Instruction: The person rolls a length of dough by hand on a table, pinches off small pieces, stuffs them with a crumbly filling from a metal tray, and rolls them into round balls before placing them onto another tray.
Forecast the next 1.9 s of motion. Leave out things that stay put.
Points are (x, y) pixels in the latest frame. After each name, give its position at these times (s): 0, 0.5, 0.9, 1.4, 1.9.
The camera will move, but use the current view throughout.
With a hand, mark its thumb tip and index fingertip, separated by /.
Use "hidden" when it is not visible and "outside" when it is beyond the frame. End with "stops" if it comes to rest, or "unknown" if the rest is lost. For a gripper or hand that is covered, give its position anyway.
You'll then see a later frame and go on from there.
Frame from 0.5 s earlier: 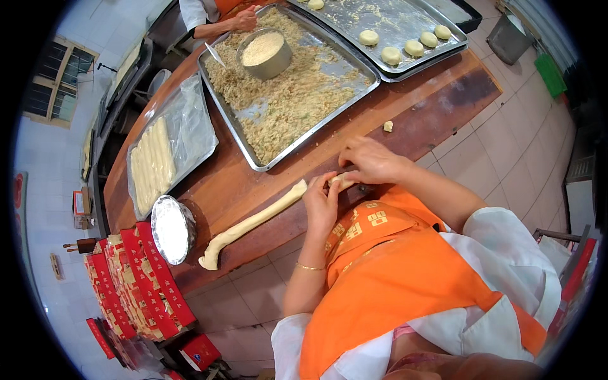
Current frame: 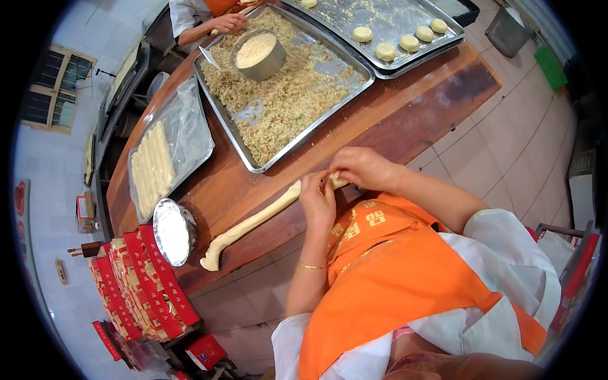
short piece of dough: (336, 180) (343, 182) (348, 184) hidden hidden
left hand: (326, 181)/(325, 173) (361, 156)/(353, 125) (359, 148)/(348, 118) (364, 156)/(352, 128) (367, 158)/(355, 135)
right hand: (345, 173)/(337, 167) (369, 126)/(359, 118) (368, 114)/(358, 106) (382, 135)/(373, 128) (351, 98)/(353, 90)

